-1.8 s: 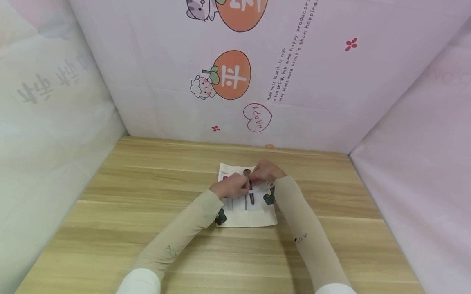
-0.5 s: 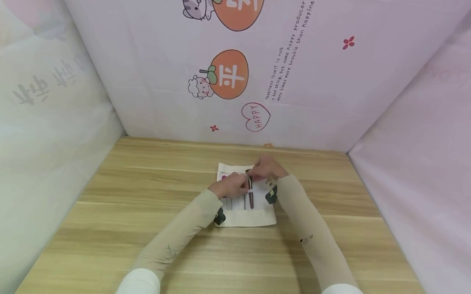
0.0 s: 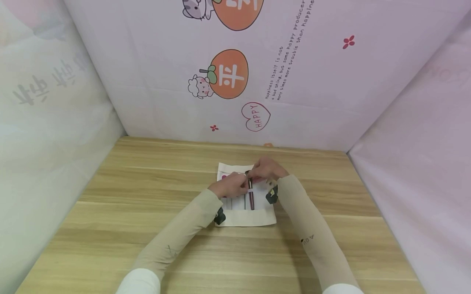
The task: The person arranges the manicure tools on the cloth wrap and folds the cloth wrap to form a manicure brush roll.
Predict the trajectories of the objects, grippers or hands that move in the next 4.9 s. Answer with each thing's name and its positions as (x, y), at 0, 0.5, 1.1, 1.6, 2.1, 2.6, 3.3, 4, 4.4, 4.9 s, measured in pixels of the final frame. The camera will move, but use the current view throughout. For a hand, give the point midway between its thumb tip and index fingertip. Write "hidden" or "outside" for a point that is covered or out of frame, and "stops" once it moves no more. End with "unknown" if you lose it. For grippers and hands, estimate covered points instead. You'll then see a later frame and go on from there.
cream cloth tool wrap: (245, 197) (245, 197) (245, 197) (245, 196) (245, 196) (244, 196) (245, 194) (243, 187) (242, 190) (244, 194)
brown-handled brush: (251, 191) (251, 193) (252, 193) (252, 194) (252, 194) (252, 194) (252, 192) (248, 179) (247, 182) (247, 184)
left hand: (251, 190) (251, 190) (252, 190) (250, 188) (219, 165) (223, 165) (229, 162) (211, 166) (206, 180) (212, 206)
right hand: (254, 177) (254, 178) (255, 184) (267, 172) (287, 208) (277, 224) (274, 214) (284, 197) (285, 187) (283, 174)

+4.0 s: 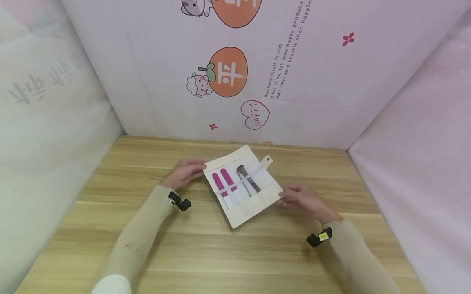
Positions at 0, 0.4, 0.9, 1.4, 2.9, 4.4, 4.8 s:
cream cloth tool wrap: (242, 185) (242, 189) (243, 192) (239, 195) (237, 196) (237, 188) (237, 188)
brown-handled brush: (248, 178) (247, 181) (247, 183) (241, 186) stops
left hand: (210, 165) (206, 179) (212, 204) (211, 214) (210, 215) (210, 192) (209, 192)
right hand: (284, 195) (285, 186) (283, 172) (274, 171) (273, 218) (272, 193) (271, 194)

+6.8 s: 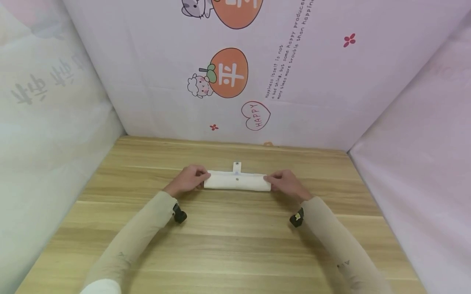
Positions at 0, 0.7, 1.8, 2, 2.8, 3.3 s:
left hand: (214, 178) (233, 180) stops
right hand: (270, 179) (269, 181) (243, 166) (243, 165) (244, 177) (243, 180)

